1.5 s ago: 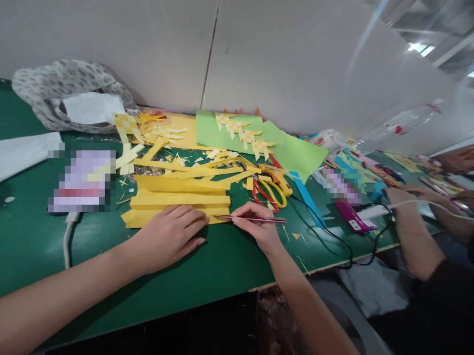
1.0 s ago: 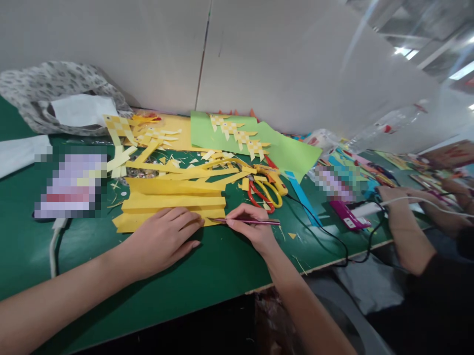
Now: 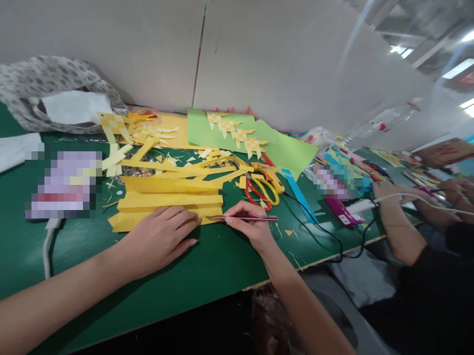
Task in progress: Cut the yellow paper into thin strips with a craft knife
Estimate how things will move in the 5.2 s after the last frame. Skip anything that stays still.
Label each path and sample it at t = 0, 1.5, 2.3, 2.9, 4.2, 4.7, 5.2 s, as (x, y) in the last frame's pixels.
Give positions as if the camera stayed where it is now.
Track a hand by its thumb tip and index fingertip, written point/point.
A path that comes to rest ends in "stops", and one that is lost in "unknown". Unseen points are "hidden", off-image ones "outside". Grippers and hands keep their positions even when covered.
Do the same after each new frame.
pink craft knife: (244, 219) (237, 225) (248, 227) (250, 218) (245, 212) (248, 211) (263, 212)
left hand: (196, 239)/(202, 223) (201, 239)/(201, 223) (198, 218)/(195, 195) (192, 218)/(192, 199) (193, 219)/(191, 209) stops
right hand: (225, 219)/(228, 220) (219, 220)/(213, 217) (223, 223)/(221, 224) (228, 214)/(229, 220) (225, 210)/(230, 215) (229, 209)/(234, 215) (244, 210)/(248, 216)

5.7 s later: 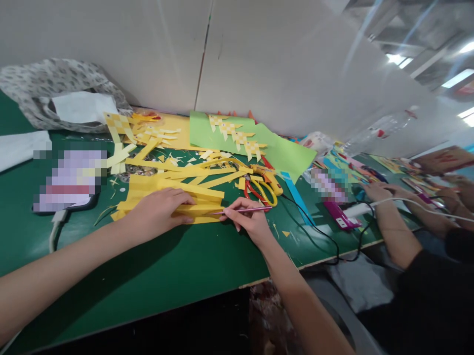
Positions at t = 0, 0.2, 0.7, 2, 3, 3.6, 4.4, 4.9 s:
pink craft knife: (243, 211) (242, 211) (258, 212) (252, 212) (242, 215) (251, 216) (244, 222) (246, 229)
left hand: (192, 216)/(191, 207) (192, 216)/(191, 208) (192, 217)/(191, 207) (193, 217)/(191, 206) (193, 216)/(191, 207) (193, 217)/(191, 206) (192, 213)/(189, 206) (189, 206)/(187, 204)
right hand: (224, 209)/(227, 214) (224, 209)/(228, 214) (241, 209)/(245, 214) (233, 210)/(237, 214) (224, 213)/(227, 217) (231, 212)/(235, 218) (225, 219)/(228, 223) (225, 223)/(227, 227)

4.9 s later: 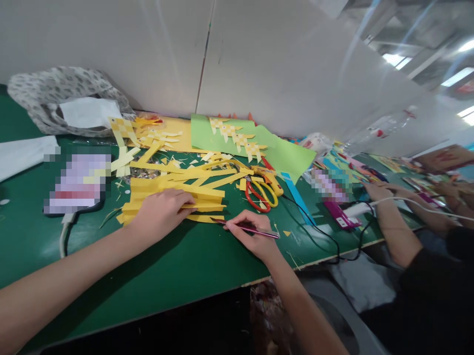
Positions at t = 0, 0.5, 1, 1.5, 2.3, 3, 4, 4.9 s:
pink craft knife: (248, 229) (267, 219) (192, 252) (195, 260) (235, 214) (225, 238) (208, 216) (213, 214)
pleated yellow paper sheet: (176, 198) (177, 205) (178, 202) (175, 196) (184, 179) (194, 209) stops
thin yellow paper strip: (194, 218) (194, 218) (194, 218) (184, 222) (195, 189) (213, 194) stops
left hand: (192, 207)/(191, 205) (159, 211)/(161, 197) (170, 213)/(164, 207) (162, 208)/(162, 207) (158, 192)/(160, 187) (166, 232)/(177, 220) (159, 226)/(170, 219) (160, 227)/(172, 217)
right hand: (228, 223)/(230, 227) (254, 207)/(254, 200) (172, 246)/(176, 248) (177, 244)/(179, 249) (205, 202)/(215, 209) (214, 229)/(209, 233) (182, 216)/(195, 221) (189, 213)/(200, 220)

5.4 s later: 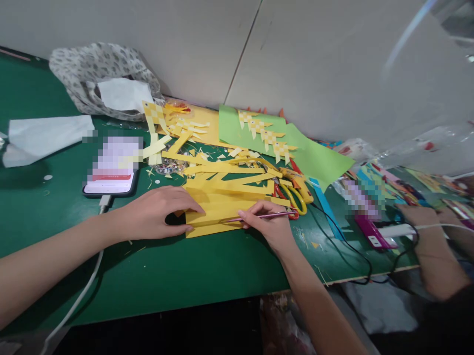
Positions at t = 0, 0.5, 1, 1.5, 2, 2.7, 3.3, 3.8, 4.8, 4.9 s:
pink craft knife: (261, 216) (275, 215) (275, 216) (242, 224) (240, 230) (234, 230) (245, 228) (230, 231) (263, 223) (265, 223)
left hand: (192, 225)/(201, 214) (191, 226)/(202, 214) (192, 226)/(202, 214) (187, 223)/(183, 215) (177, 223)/(167, 216) stops
right hand: (238, 213)/(247, 220) (252, 211)/(262, 218) (254, 210)/(262, 216) (217, 215)/(221, 223) (213, 224)/(219, 229) (207, 225)/(214, 231) (218, 221)/(224, 229) (205, 226)/(212, 232) (237, 219)/(242, 223) (239, 218)/(244, 223)

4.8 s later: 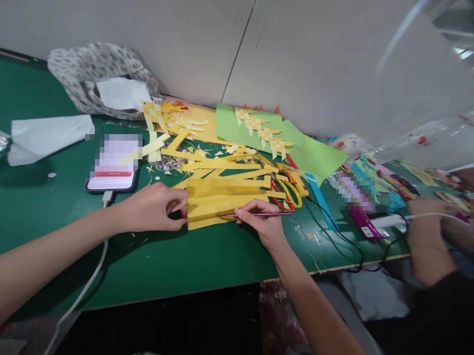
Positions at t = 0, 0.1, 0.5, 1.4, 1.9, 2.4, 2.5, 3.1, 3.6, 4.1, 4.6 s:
pink craft knife: (259, 214) (261, 214) (270, 213) (282, 216) (263, 220) (262, 219) (262, 219) (286, 218) (306, 219) (264, 219) (262, 218)
pleated yellow paper sheet: (227, 201) (228, 201) (227, 202) (222, 204) (213, 201) stops
left hand: (178, 218)/(168, 211) (179, 219)/(168, 211) (179, 219)/(167, 211) (184, 209)/(169, 207) (197, 217)/(197, 205) stops
right hand: (235, 211)/(240, 215) (237, 211)/(241, 215) (250, 209)/(253, 212) (259, 212)/(262, 216) (238, 214)/(244, 220) (237, 212)/(243, 218) (238, 211)/(244, 218) (263, 211)/(266, 216) (282, 211)/(286, 216) (240, 214)/(244, 218) (238, 211)/(244, 216)

